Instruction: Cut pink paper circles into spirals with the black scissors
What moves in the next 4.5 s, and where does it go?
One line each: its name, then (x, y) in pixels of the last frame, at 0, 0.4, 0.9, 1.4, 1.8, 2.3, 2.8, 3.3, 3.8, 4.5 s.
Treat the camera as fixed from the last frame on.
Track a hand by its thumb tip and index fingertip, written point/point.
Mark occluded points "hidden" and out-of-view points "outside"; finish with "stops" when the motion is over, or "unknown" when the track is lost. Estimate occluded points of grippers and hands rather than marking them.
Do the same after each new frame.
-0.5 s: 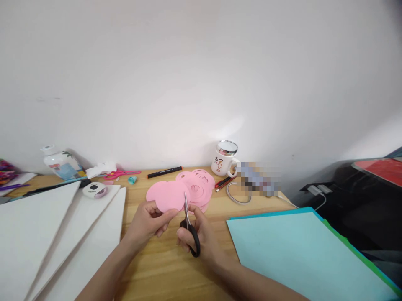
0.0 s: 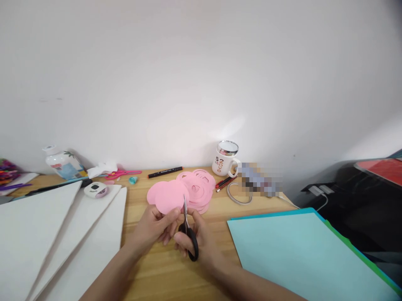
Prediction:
left hand: (180, 210)/(176, 232) (182, 214)/(181, 231) (179, 213)/(177, 231) (177, 211)/(175, 229) (180, 212)/(171, 232) (179, 211)/(171, 229) (178, 210)/(165, 231) (178, 210)/(165, 228) (173, 204)/(163, 227) (179, 213)/(167, 237)
right hand: (174, 234)/(179, 217) (177, 241)/(183, 213) (175, 235)/(182, 212) (177, 232)/(183, 212) (174, 238)/(181, 214) (174, 234)/(182, 212) (174, 236)/(183, 211) (177, 232)/(183, 212) (174, 235)/(180, 216) (172, 249)/(179, 227)

